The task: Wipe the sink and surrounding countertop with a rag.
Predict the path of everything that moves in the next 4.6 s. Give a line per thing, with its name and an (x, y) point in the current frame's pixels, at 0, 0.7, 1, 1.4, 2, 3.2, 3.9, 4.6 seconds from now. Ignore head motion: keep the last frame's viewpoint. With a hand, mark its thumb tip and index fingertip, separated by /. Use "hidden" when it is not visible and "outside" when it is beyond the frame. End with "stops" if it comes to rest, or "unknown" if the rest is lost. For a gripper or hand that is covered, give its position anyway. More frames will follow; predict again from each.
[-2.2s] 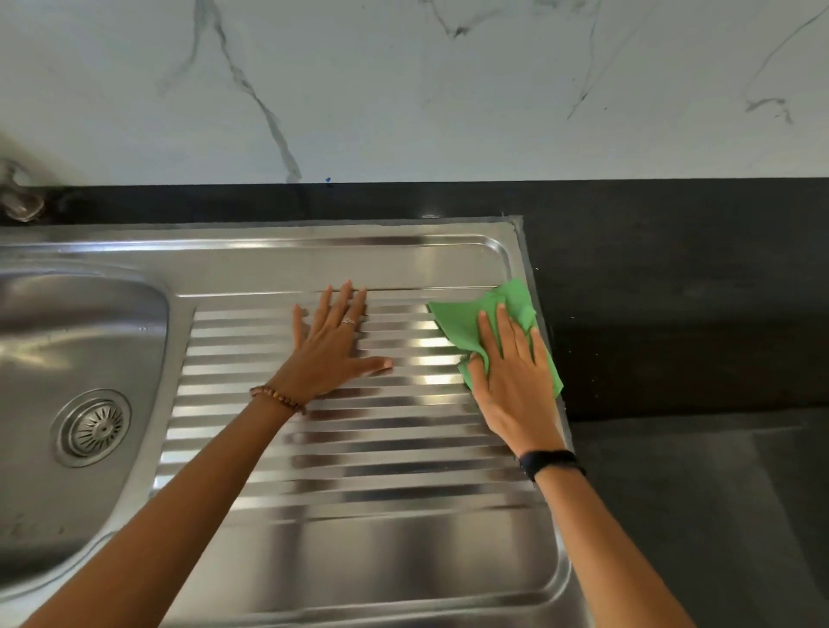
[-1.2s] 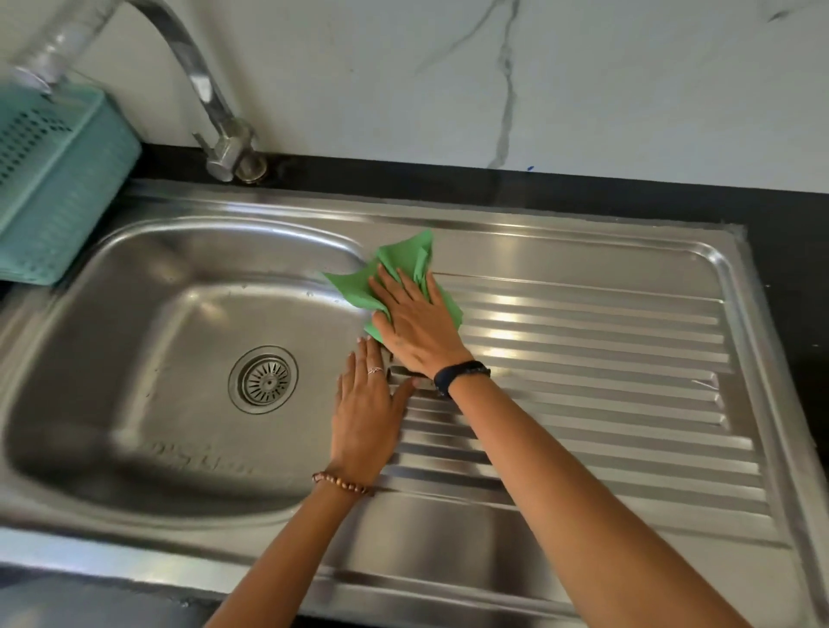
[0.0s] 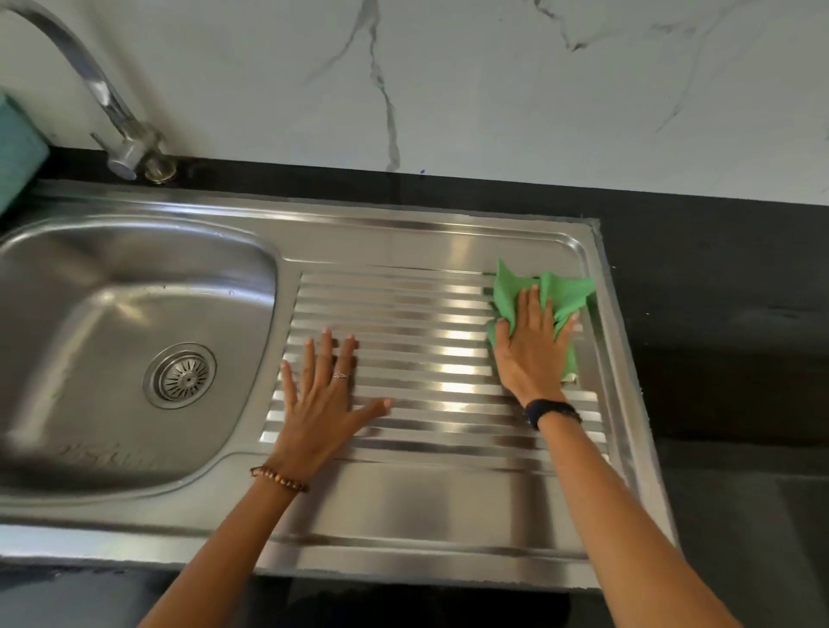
green cleaning rag: (538, 315) (308, 311) (489, 320) (586, 359) (352, 323) (656, 378) (538, 372) (308, 330)
left hand: (391, 406)/(342, 331) (344, 420)/(295, 360) (475, 441)/(439, 364) (484, 456)/(435, 370) (331, 447)/(250, 384) (455, 487)/(392, 390) (376, 473)/(304, 381) (333, 457)/(244, 389)
right hand: (504, 319)/(527, 288) (287, 335)/(288, 299) (470, 342)/(473, 303) (560, 381)/(581, 344) (316, 337)/(349, 295) (764, 369)/(702, 350) (502, 364)/(548, 322) (264, 335)/(281, 292)

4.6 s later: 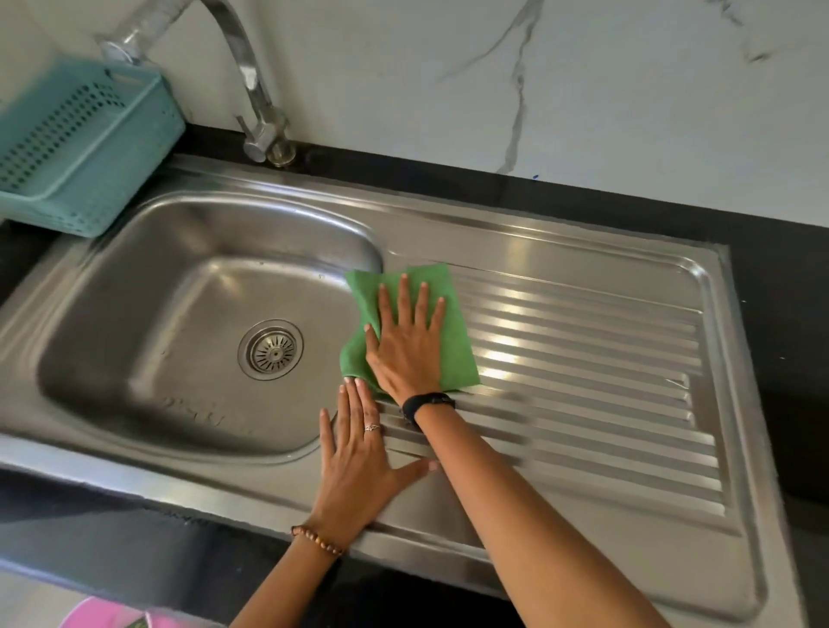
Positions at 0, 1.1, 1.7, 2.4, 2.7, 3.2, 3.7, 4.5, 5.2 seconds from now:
green cleaning rag: (409, 328) (676, 466) (683, 425) (483, 377) (403, 359) (462, 406) (679, 456) (381, 403) (502, 488)
left hand: (439, 461)/(356, 379) (582, 510)/(522, 414) (586, 519)/(524, 415) (418, 489)/(347, 408) (410, 478)/(336, 409) (508, 534)/(446, 451) (630, 567)/(597, 487) (392, 540)/(324, 459) (503, 594)/(474, 549)
right hand: (369, 327)/(387, 286) (651, 462)/(677, 419) (653, 414)/(679, 375) (460, 359)/(504, 334) (365, 349)/(398, 312) (438, 421)/(448, 370) (660, 457)/(675, 410) (344, 432)/(353, 375) (483, 524)/(470, 465)

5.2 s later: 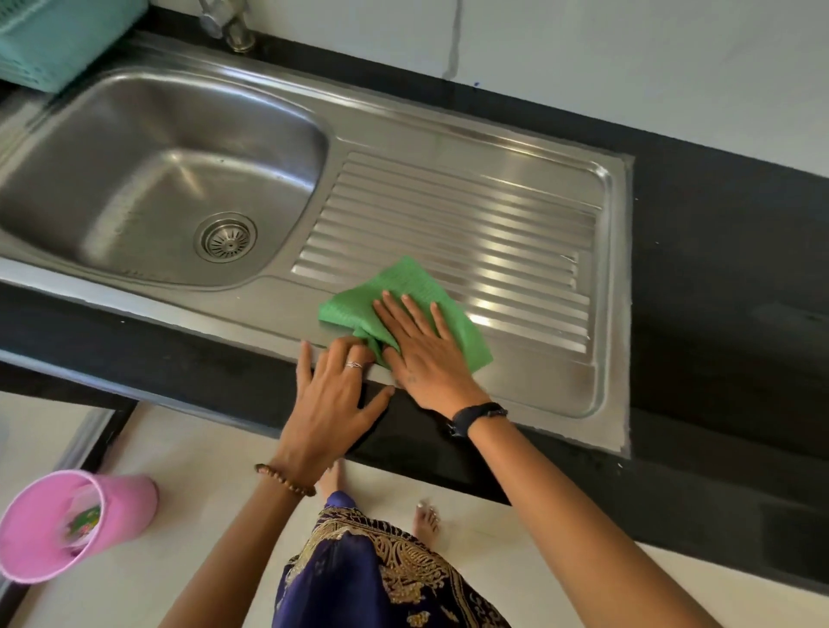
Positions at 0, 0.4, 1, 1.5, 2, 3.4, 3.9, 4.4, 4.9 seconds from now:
green cleaning rag: (404, 316) (550, 354) (524, 396) (284, 325) (481, 286) (584, 223) (562, 372) (492, 375) (249, 297)
left hand: (391, 385)/(374, 360) (465, 408)/(464, 376) (281, 327)/(267, 293) (178, 295)/(182, 263) (394, 311)/(398, 253) (532, 354)/(524, 289) (443, 401)/(445, 350) (330, 407)/(322, 350) (189, 298)/(190, 258)
right hand: (385, 343)/(379, 297) (541, 374)/(539, 327) (515, 418)/(505, 370) (274, 330)/(271, 314) (520, 265)/(496, 255) (593, 255)/(575, 207) (565, 411)/(556, 346) (479, 397)/(473, 349) (239, 306)/(238, 302)

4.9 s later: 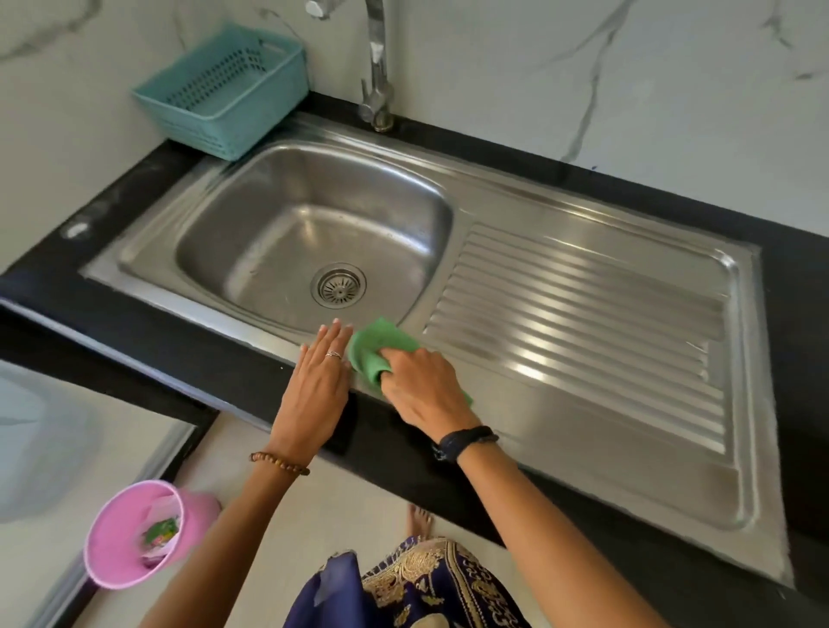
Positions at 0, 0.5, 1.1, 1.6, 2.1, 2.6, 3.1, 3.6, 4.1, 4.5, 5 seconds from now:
green cleaning rag: (395, 357) (435, 287) (442, 273) (450, 243) (402, 329) (289, 318) (362, 333) (223, 311) (280, 327) (137, 284) (182, 305)
left hand: (347, 355)/(349, 317) (339, 337)/(332, 308) (341, 329)/(346, 317) (338, 337)/(339, 335) (332, 330)/(349, 300) (236, 288)/(267, 270) (202, 283)/(209, 258) (198, 285)/(215, 273) (146, 234)/(168, 206) (143, 230)/(165, 201) (138, 211)/(162, 194)
right hand: (389, 366)/(382, 360) (435, 293)/(426, 265) (422, 291)/(440, 264) (433, 265)/(449, 233) (380, 352)/(399, 311) (270, 322)/(272, 329) (358, 356)/(362, 338) (232, 330)/(229, 288) (295, 347)/(282, 307) (155, 289)/(143, 269) (212, 310)/(184, 283)

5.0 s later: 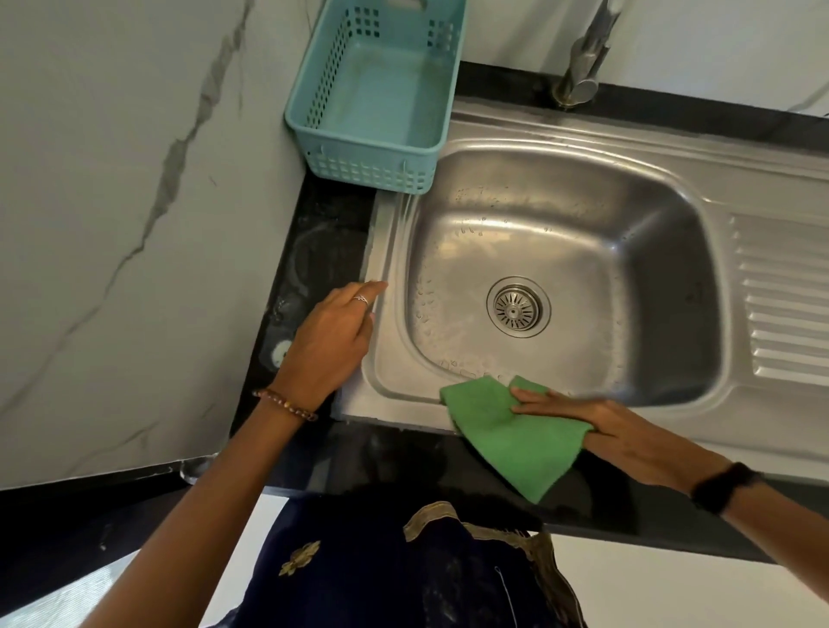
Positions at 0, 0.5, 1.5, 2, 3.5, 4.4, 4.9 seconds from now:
green cleaning rag: (516, 431) (512, 324) (398, 373) (406, 380) (417, 237) (537, 162) (508, 156)
teal plastic storage basket: (380, 91) (380, 91) (380, 91) (380, 91) (387, 63) (379, 82) (373, 86)
left hand: (366, 308)/(382, 274) (370, 280)/(387, 266) (363, 284)/(382, 272) (373, 274)/(392, 287) (449, 121)/(427, 97) (435, 156)/(416, 157) (530, 133)/(536, 69)
right hand: (558, 428)/(510, 404) (522, 320)/(511, 290) (376, 411)/(366, 395) (362, 400)/(367, 384) (404, 211)/(402, 210) (542, 129)/(547, 135) (508, 128)/(508, 133)

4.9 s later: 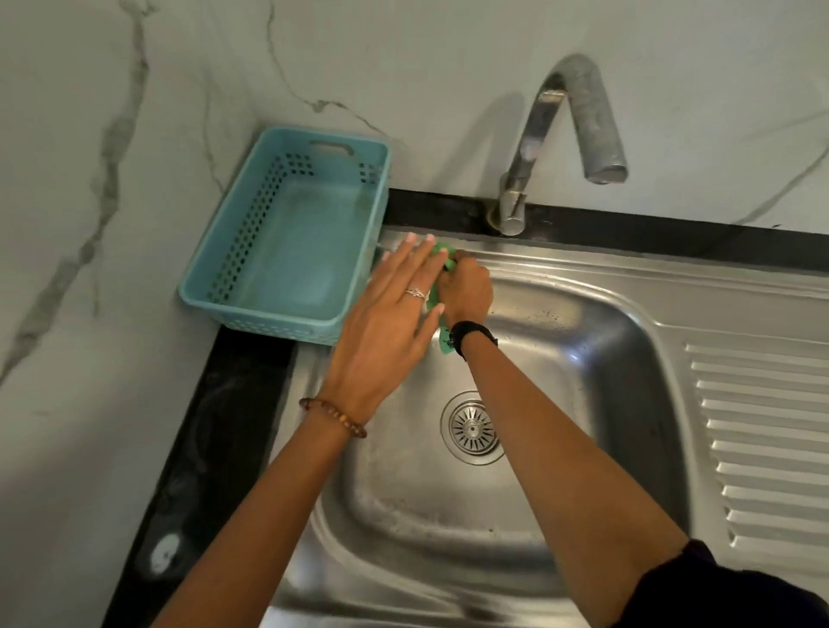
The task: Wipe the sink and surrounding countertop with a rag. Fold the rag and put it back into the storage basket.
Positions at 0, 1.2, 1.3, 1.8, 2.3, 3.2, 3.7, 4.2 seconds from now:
green cleaning rag: (444, 285) (631, 330) (644, 359) (696, 475) (652, 615) (438, 474) (478, 533) (465, 536)
left hand: (439, 297)/(437, 238) (559, 392)/(545, 308) (584, 455)/(569, 370) (510, 611)/(503, 509) (485, 613)/(491, 534) (406, 478)/(475, 468) (291, 446)/(430, 443) (424, 409)/(462, 382)
right hand: (439, 261)/(443, 262) (636, 312)/(645, 314) (655, 328)/(664, 331) (688, 451)/(684, 435) (601, 585)/(631, 589) (564, 434)/(465, 429) (640, 448)/(523, 452) (488, 509)/(424, 467)

